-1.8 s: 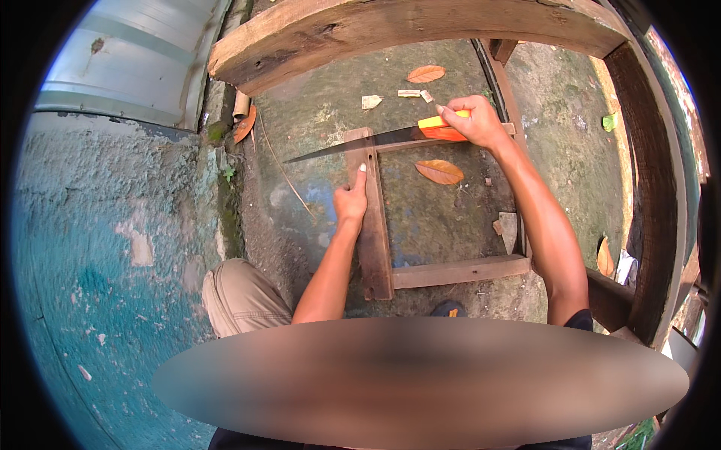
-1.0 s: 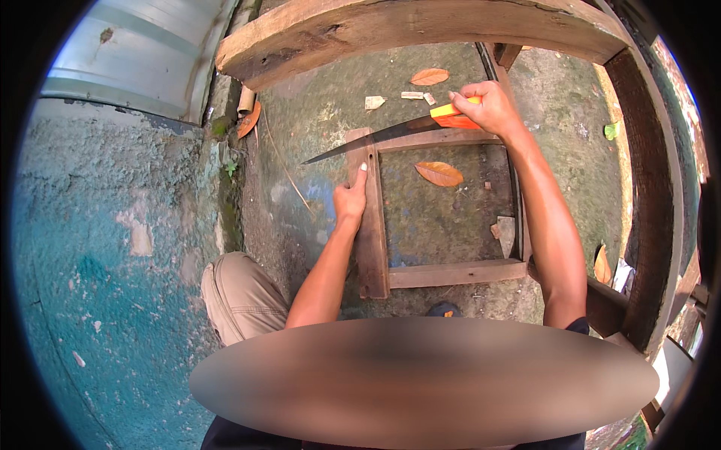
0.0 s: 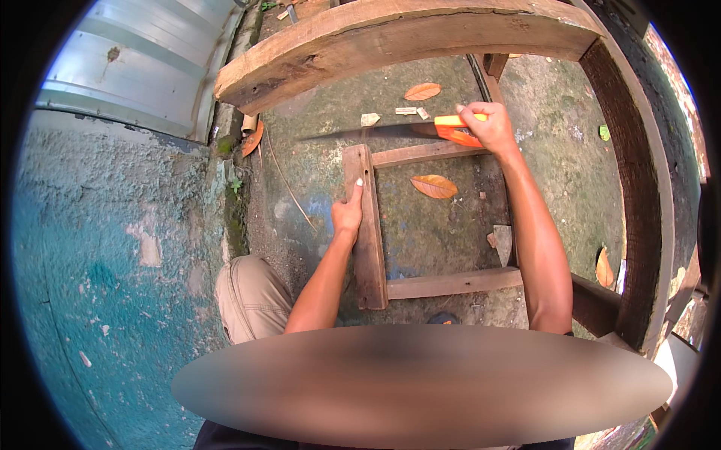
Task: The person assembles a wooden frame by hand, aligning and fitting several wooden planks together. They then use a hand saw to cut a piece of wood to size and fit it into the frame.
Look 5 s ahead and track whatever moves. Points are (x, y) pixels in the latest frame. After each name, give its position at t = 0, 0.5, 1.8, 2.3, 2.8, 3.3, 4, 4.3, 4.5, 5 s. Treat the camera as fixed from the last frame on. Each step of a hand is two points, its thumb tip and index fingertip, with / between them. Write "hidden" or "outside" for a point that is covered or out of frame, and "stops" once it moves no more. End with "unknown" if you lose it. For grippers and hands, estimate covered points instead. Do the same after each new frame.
hand saw with orange and yellow handle: (411, 130) (428, 120) (481, 370) hidden hidden hidden hidden hidden hidden hidden
short wooden plank with nail holes: (366, 227) (367, 227) (221, 290) hidden hidden hidden hidden hidden hidden hidden
left hand: (359, 181)/(354, 202) (360, 180)/(359, 200) (210, 244)/(228, 250) unknown
right hand: (456, 109)/(462, 120) (465, 134)/(468, 142) (507, 414)/(505, 422) unknown

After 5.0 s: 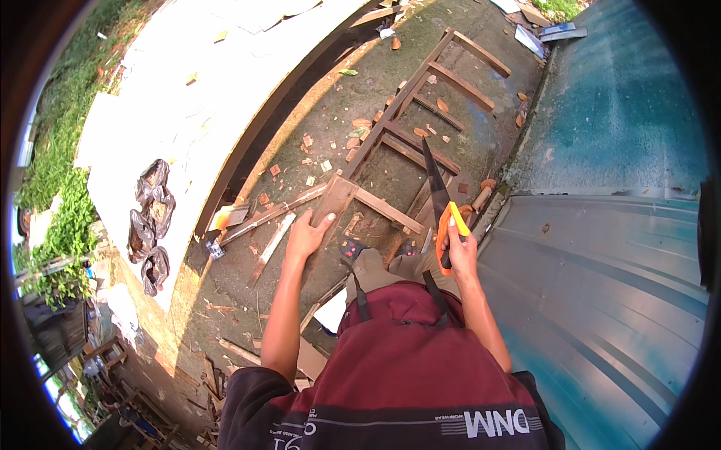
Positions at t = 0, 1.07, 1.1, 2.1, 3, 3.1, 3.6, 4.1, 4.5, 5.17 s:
hand saw with orange and yellow handle: (440, 202) (416, 309) (416, 307) (416, 253) (455, 251) (454, 249) (444, 248) (450, 254) (455, 253) (435, 265)
short wooden plank with nail holes: (321, 228) (390, 217) (390, 217) (390, 216) (414, 204) (414, 208) (407, 201) (424, 208) stops
left hand: (330, 216)/(313, 211) (410, 226)/(410, 214) (410, 225)/(410, 214) (402, 234)/(409, 215) (423, 220)/(428, 201) (426, 216)/(427, 198) (425, 207)/(416, 199) (448, 228)/(437, 204) (452, 225)/(435, 212) (430, 218)/(430, 195)
right hand: (450, 220)/(445, 229) (410, 327)/(402, 331) (410, 325)/(402, 330) (404, 269)/(404, 276) (439, 268)/(431, 272) (436, 267)/(429, 271) (428, 267)/(423, 270) (435, 270)/(428, 273) (440, 268)/(433, 270) (412, 278)/(410, 280)

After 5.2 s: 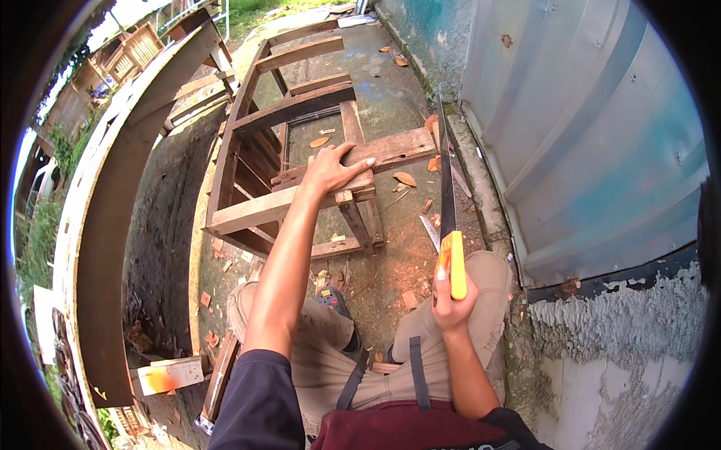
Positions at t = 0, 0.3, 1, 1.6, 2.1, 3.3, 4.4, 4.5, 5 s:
hand saw with orange and yellow handle: (448, 208) (441, 216) (431, 224) (425, 216) (426, 219) (430, 227) stops
short wooden plank with nail holes: (355, 161) (349, 162) (348, 157) (351, 156) (348, 156) (348, 160) (331, 179) stops
left hand: (373, 163)/(349, 146) (374, 160)/(347, 146) (369, 164)/(342, 149) (371, 158)/(342, 145) (371, 155)/(337, 148) (376, 160)/(343, 141) (365, 202)/(335, 165) (364, 204)/(335, 167) (370, 200)/(336, 168)
right hand: (438, 271)/(439, 280) (431, 281)/(435, 291) (425, 288)/(431, 297) (424, 275)/(426, 285) (432, 273)/(435, 285) (437, 286)/(435, 296) (431, 309)/(431, 313) (428, 308)/(430, 314) (447, 318)/(443, 297)

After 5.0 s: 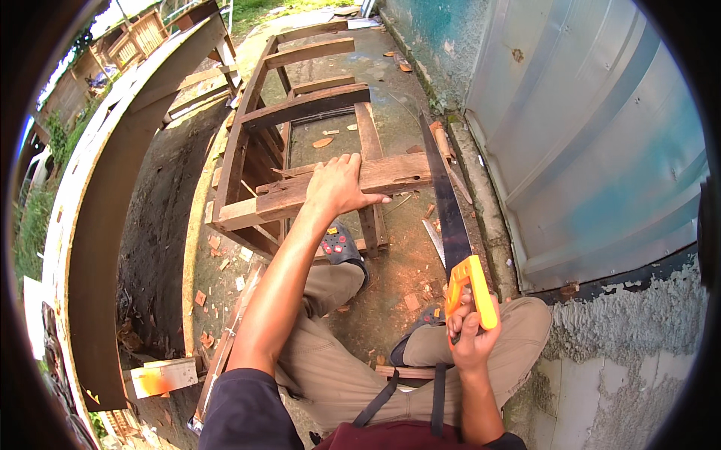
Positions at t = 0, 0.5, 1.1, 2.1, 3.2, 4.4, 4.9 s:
hand saw with orange and yellow handle: (453, 231) (451, 210) (445, 194) (443, 161) (456, 219) (478, 216) (420, 264)
short wooden plank with nail holes: (346, 183) (348, 183) (343, 180) (352, 178) (352, 179) (355, 181) (303, 171)
left hand: (387, 202)/(353, 168) (384, 200)/(351, 168) (383, 199)/(348, 170) (391, 199)/(357, 167) (382, 200)/(348, 169) (382, 202)/(350, 170) (336, 185)/(298, 162)
right hand: (470, 315)/(461, 297) (464, 281)/(464, 277) (463, 253)/(461, 250) (454, 207)/(453, 212) (468, 268)/(464, 261) (496, 280)/(484, 294) (408, 279)/(423, 272)

